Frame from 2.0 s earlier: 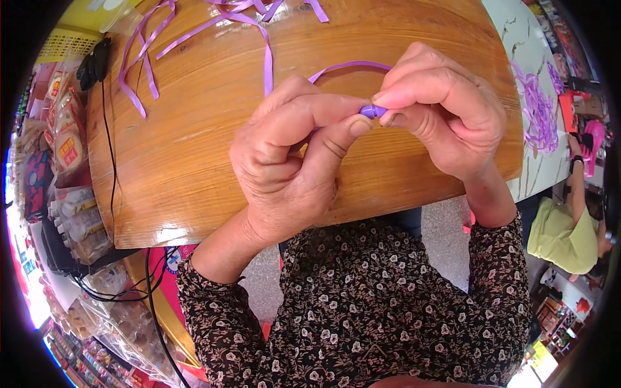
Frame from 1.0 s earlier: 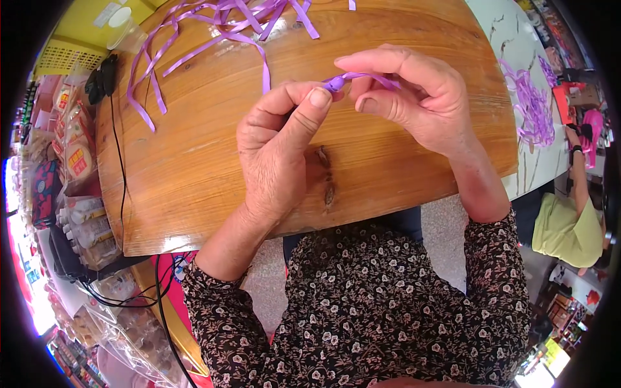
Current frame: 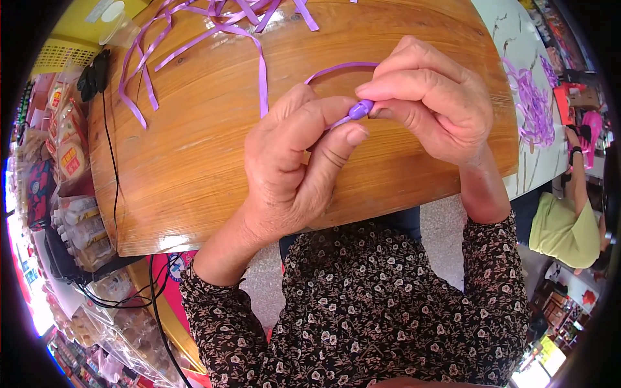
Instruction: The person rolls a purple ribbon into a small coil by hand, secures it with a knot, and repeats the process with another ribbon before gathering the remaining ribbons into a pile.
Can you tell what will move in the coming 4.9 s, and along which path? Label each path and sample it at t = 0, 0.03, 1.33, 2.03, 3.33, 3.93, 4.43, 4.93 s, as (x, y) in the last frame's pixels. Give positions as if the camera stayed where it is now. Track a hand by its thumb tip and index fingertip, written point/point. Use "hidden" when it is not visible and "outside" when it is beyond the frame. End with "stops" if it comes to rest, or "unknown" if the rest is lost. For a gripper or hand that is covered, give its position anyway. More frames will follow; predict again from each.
purple ribbon with rolled knot: (340, 67) (339, 67) (315, 78) (389, 66) outside outside stops
purple ribbon strand: (142, 53) (142, 53) (142, 53) (142, 53) (142, 53) (130, 21) hidden outside
left hand: (353, 123)/(356, 107) (354, 124)/(356, 108) (350, 140)/(355, 124) (299, 93)/(284, 49) (367, 97)/(366, 90) (390, 140)/(390, 127) (397, 123)/(389, 116) (368, 82)/(352, 35)
right hand: (373, 113)/(367, 82) (373, 115)/(367, 84) (375, 132)/(376, 130) (466, 85)/(461, 77) outside outside unknown

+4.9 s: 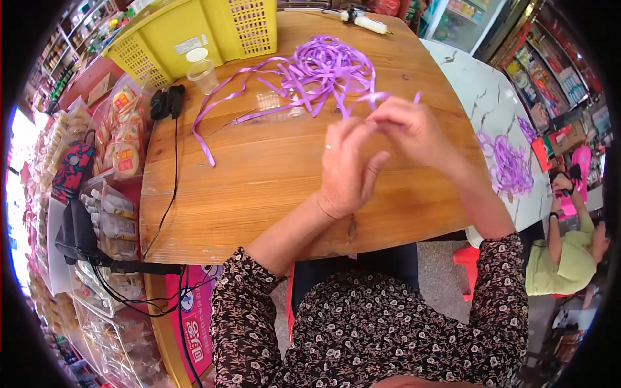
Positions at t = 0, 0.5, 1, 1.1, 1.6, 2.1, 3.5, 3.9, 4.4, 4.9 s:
purple ribbon strand: (376, 98) (356, 119) (300, 120) (315, 118) (312, 112) (325, 117) (331, 120) (336, 126) stops
left hand: (381, 151)/(375, 125) (342, 122)/(343, 111) (346, 122)/(348, 95) (370, 143)/(373, 117) (350, 134)/(358, 113) (360, 140)/(359, 138) (364, 140)/(363, 136) (367, 143)/(366, 133) (368, 139)/(369, 135) (363, 139)/(364, 136)
right hand: (378, 119)/(374, 113) (376, 123)/(373, 118) (388, 130)/(386, 123) (383, 138)/(382, 130) (384, 136)/(381, 130) (395, 125)/(391, 116) (388, 137)/(379, 122) (378, 145)/(370, 132) (375, 146)/(371, 137) (384, 142)/(381, 132)

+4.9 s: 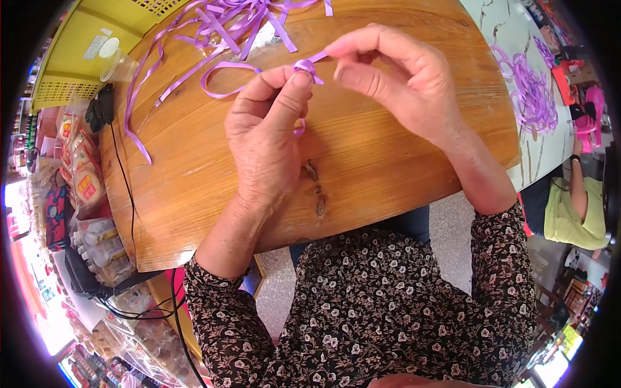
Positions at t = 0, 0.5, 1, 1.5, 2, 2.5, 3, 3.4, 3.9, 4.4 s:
purple ribbon strand: (257, 71) (260, 70) (256, 64) (236, 57) (254, 68) (260, 73) (261, 73) (265, 73) (267, 74) (261, 73)
left hand: (304, 80)/(308, 73) (309, 76)/(310, 70) (306, 74)/(305, 73) (300, 77)/(298, 71) (319, 80)/(316, 72) (318, 80)/(316, 76) (320, 84)/(318, 78) (325, 90)/(328, 89) (334, 94)/(331, 89) (327, 89)/(321, 85)
right hand: (343, 77)/(334, 61) (338, 78)/(343, 72) (344, 71)/(329, 42) (351, 74)/(356, 69) (347, 74)/(324, 59) (340, 85)/(314, 64) (339, 85)/(324, 71) (354, 90)/(328, 71) (348, 74)/(353, 63) (339, 89)/(341, 80)

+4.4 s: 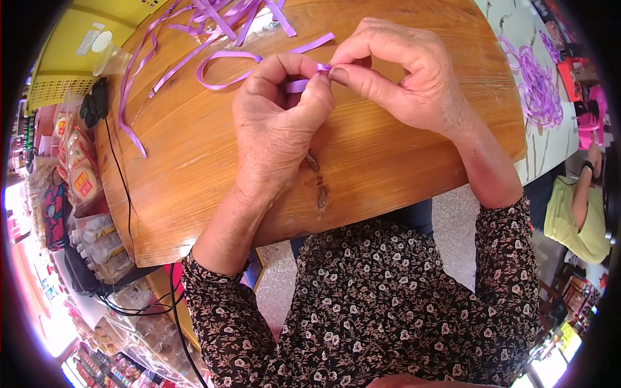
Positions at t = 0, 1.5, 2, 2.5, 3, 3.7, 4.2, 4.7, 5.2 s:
purple ribbon strand: (258, 59) (262, 55) (263, 56) (266, 58) (271, 58) (261, 55) (290, 53) (301, 57) (307, 61)
left hand: (330, 75)/(323, 72) (317, 70)/(320, 59) (327, 77)/(326, 57) (322, 68)/(324, 65) (324, 69)/(329, 72) (303, 63)/(303, 70) (298, 72)/(303, 74) (269, 66)/(274, 80) (166, 15)/(206, 10)
right hand: (343, 76)/(345, 66) (348, 63)/(338, 52) (353, 60)/(346, 54) (353, 57)/(345, 45) (350, 78)/(341, 59) (353, 74)/(343, 43) (344, 86)/(348, 74) (332, 85)/(335, 63) (325, 133)/(300, 108)

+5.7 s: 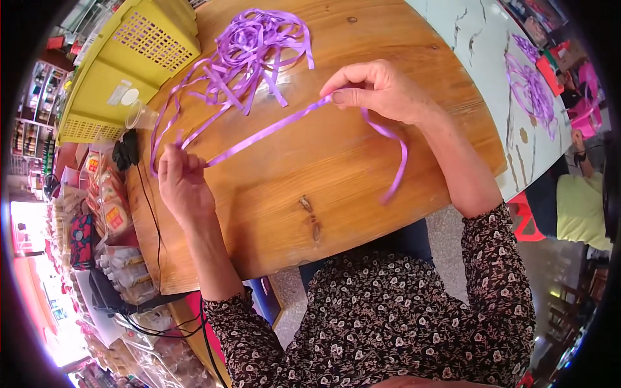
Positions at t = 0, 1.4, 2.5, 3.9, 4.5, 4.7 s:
purple ribbon strand: (291, 119) (244, 140) (238, 139) (226, 151) (241, 141) (242, 142)
left hand: (166, 146)/(170, 140) (310, 133)/(306, 117) (297, 124)/(298, 124) (296, 126)/(293, 124) (305, 133)/(301, 119) (306, 133)/(305, 116)
right hand: (336, 100)/(325, 95) (321, 118)/(320, 111) (339, 80)/(332, 77) (323, 126)/(320, 118) (326, 122)/(308, 107) (322, 120)/(302, 107)

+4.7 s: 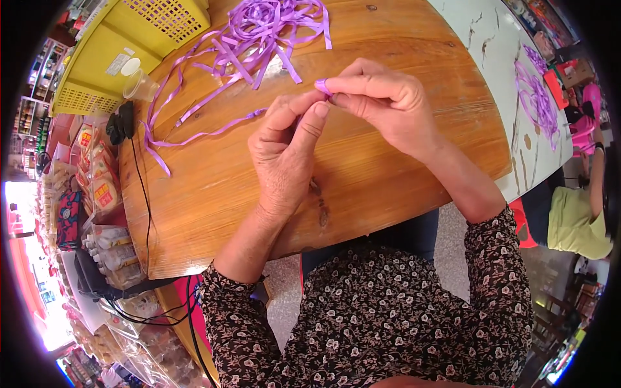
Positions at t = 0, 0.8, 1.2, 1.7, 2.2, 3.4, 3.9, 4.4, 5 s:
purple ribbon strand: (254, 114) (258, 116) (261, 115) (262, 117) (258, 119) (255, 129) (254, 128) (262, 128) (259, 129)
left hand: (324, 112)/(324, 94) (322, 109)/(325, 105) (318, 112)/(321, 109) (328, 113)/(325, 110) (325, 110)/(321, 105) (316, 112)/(319, 104) (318, 112)/(321, 106) (327, 117)/(332, 110) (325, 116)/(328, 112)
right hand: (343, 100)/(325, 84) (336, 111)/(323, 99) (346, 120)/(333, 109) (349, 98)/(344, 89) (345, 104)/(344, 102) (344, 106)/(336, 101) (350, 107)/(340, 100) (352, 107)/(353, 105) (355, 87)/(353, 86)

